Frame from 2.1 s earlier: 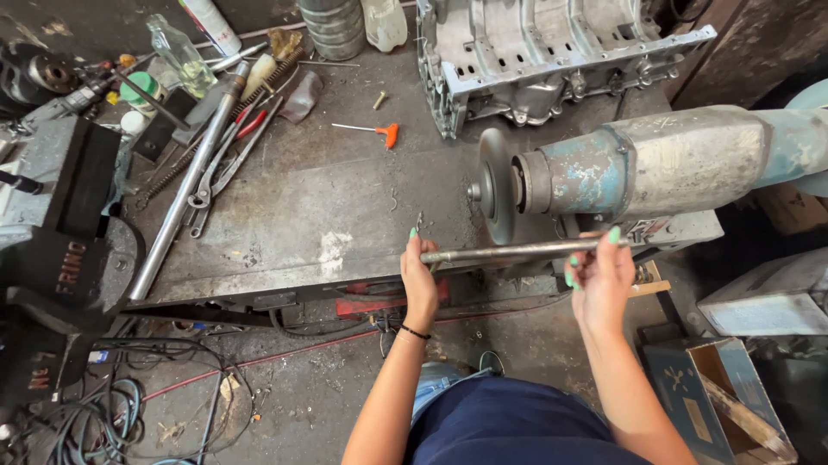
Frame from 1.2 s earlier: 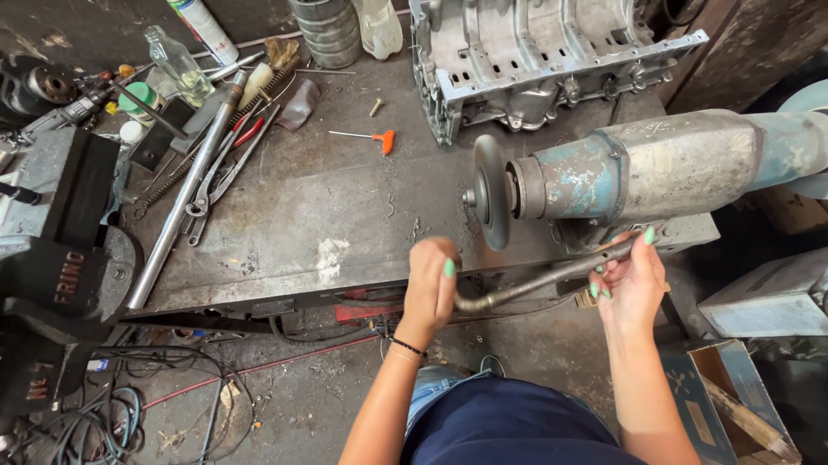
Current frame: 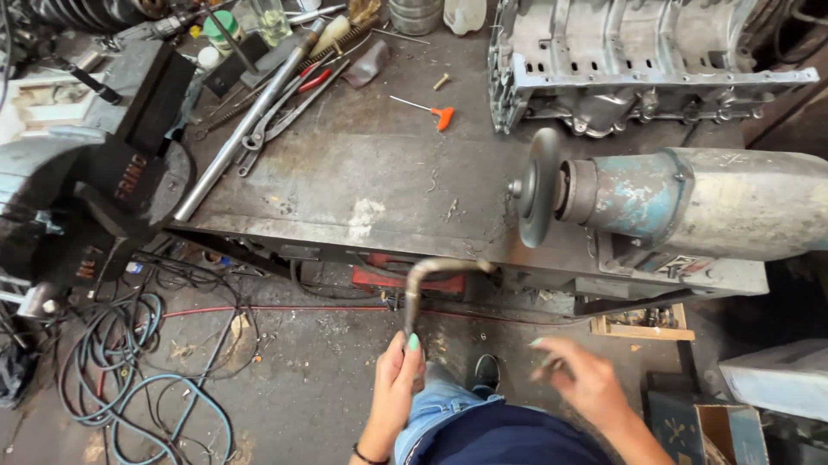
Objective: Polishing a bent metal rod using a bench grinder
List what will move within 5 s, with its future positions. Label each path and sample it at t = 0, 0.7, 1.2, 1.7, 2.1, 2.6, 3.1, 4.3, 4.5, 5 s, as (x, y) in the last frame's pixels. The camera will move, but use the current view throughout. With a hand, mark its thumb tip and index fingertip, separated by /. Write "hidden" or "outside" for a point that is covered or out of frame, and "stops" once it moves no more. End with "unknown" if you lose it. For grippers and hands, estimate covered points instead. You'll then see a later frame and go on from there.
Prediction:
bent L-shaped metal rod: (411, 310) (480, 288) (476, 269) (492, 260) (495, 257) (495, 253) (508, 255) (509, 253) (504, 251) (512, 257)
left hand: (416, 339)/(414, 363) (470, 303)/(451, 316) (473, 280)/(455, 282) (486, 270)/(467, 272) (485, 258)/(470, 270) (482, 255)/(467, 272) (501, 259)/(487, 265) (498, 254)/(484, 268) (497, 253)/(484, 267) (505, 267)/(492, 263)
right hand: (539, 374)/(534, 343) (554, 315)/(559, 309) (565, 276)/(569, 291) (582, 265)/(582, 285) (572, 250)/(582, 271) (567, 244)/(576, 265) (602, 263)/(599, 280) (593, 248)/(596, 268) (584, 242)/(589, 263) (608, 279)/(606, 287)

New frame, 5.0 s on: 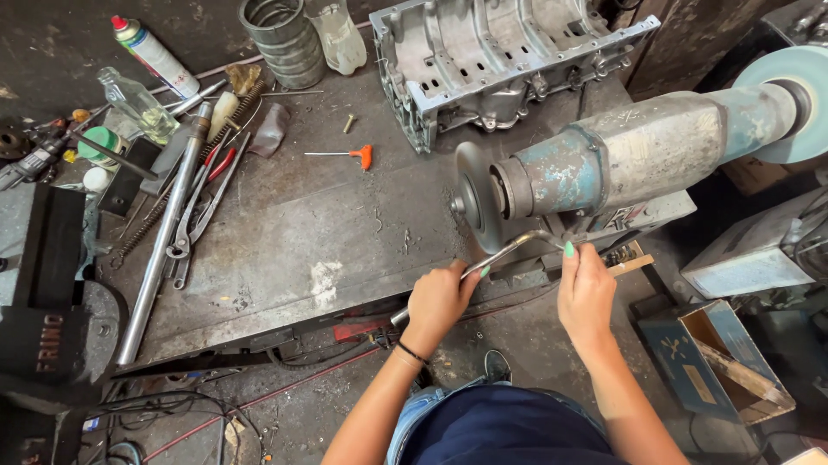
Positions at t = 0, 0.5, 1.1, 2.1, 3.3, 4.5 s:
bent L-shaped metal rod: (481, 265) (465, 283) (454, 294) (462, 279) (467, 276) (445, 261)
left hand: (478, 276)/(464, 276) (463, 301)/(447, 301) (450, 313)/(433, 325) (461, 295)/(450, 284) (467, 289)/(455, 283) (436, 271)/(419, 267)
right hand: (572, 253)/(572, 259) (549, 271)/(545, 277) (523, 276)/(525, 280) (546, 282)/(537, 298) (554, 278)/(546, 286) (521, 216)/(532, 242)

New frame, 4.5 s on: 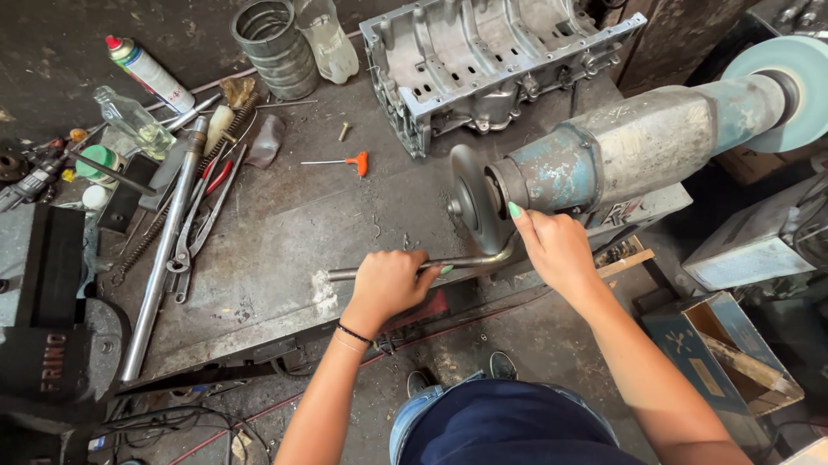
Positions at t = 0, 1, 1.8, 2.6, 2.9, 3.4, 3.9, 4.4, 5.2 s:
bent L-shaped metal rod: (442, 264) (441, 259) (439, 255) (454, 296) (462, 297) (469, 289) (462, 289) stops
left hand: (433, 273)/(417, 270) (433, 262)/(417, 261) (432, 262)/(415, 257) (452, 311)/(435, 309) (465, 311)/(455, 327) (464, 307)/(457, 329) (455, 312)/(451, 332) (459, 306)/(453, 315) (460, 295)/(445, 286)
right hand: (515, 215)/(528, 240) (515, 212)/(523, 234) (514, 221)/(525, 238) (537, 293)/(535, 291) (541, 282)/(533, 290) (529, 254)/(527, 264) (523, 265)/(518, 271) (528, 258)/(527, 273) (530, 283)/(526, 277)

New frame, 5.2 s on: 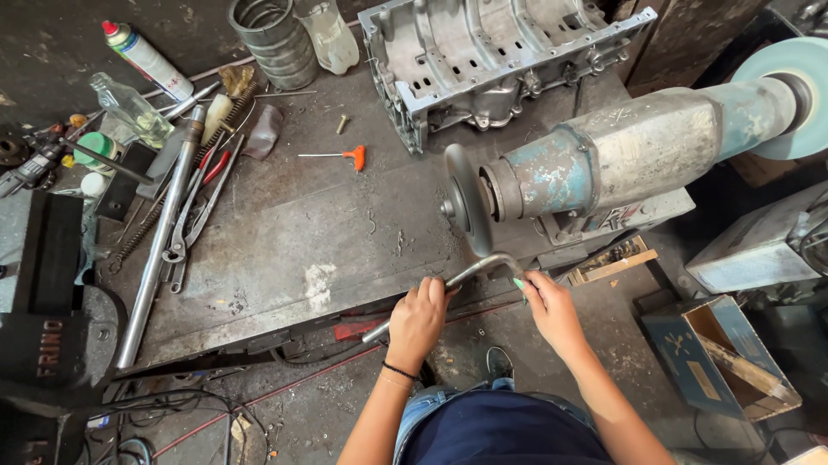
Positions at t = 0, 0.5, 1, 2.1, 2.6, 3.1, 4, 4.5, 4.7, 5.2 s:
bent L-shaped metal rod: (453, 282) (438, 286) (446, 287) (452, 286) (439, 321) (447, 288) (447, 298) (456, 331) (473, 353) (458, 336)
left hand: (451, 294)/(436, 284) (437, 304)/(423, 297) (449, 299)/(435, 301) (450, 300)/(440, 300) (443, 337)/(436, 323) (453, 298)/(448, 286) (440, 310)/(444, 326) (454, 326)/(443, 356) (476, 343)/(463, 372) (452, 353)/(433, 360)
right hand: (523, 284)/(520, 278) (508, 287)/(507, 282) (523, 287)/(520, 288) (528, 281)/(524, 282) (518, 306)/(507, 299) (507, 269)/(502, 261) (524, 297)/(515, 299) (482, 350)/(464, 327) (484, 352)/(470, 340) (466, 330)/(459, 326)

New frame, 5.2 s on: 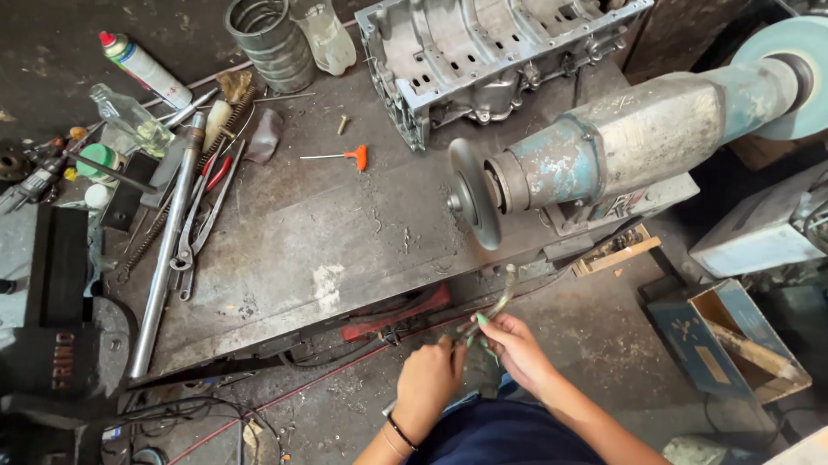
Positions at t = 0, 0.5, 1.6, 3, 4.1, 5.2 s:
bent L-shaped metal rod: (471, 331) (452, 300) (469, 318) (462, 317) (465, 319) (474, 322)
left hand: (466, 348)/(447, 356) (445, 315)/(427, 323) (458, 326)/(433, 350) (448, 316)/(436, 345) (453, 339)/(433, 345) (458, 333)/(433, 354)
right hand: (479, 325)/(471, 320) (463, 295)/(457, 293) (475, 306)/(480, 319) (471, 305)/(472, 310) (476, 307)/(466, 312) (484, 309)/(482, 318)

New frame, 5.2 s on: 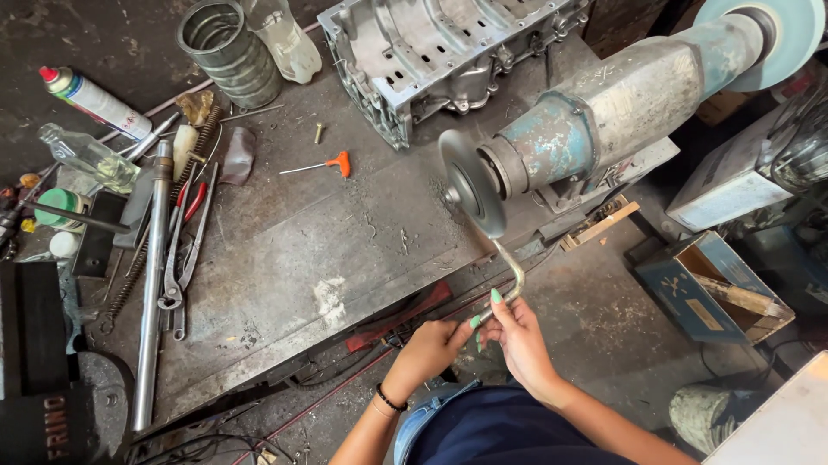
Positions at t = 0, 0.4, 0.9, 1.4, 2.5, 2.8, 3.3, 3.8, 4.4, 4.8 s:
bent L-shaped metal rod: (486, 314) (481, 308) (535, 310) (549, 277) (540, 259) (537, 260) (538, 263) (545, 263) (546, 272) (503, 323)
left hand: (472, 327)/(450, 352) (470, 323)/(455, 352) (529, 333)/(523, 351) (553, 306)/(562, 320) (553, 292)/(564, 308) (549, 293)/(560, 313) (551, 301)/(559, 313) (555, 295)/(563, 303) (554, 292)/(558, 315) (505, 337)/(478, 346)
right hand: (495, 299)/(494, 308) (486, 296)/(486, 305) (543, 303)/(532, 303) (553, 261)/(546, 282) (539, 240)/(542, 262) (533, 245)/(536, 265) (536, 249)/(538, 268) (546, 249)/(545, 268) (543, 250)/(539, 263) (530, 314)/(515, 307)

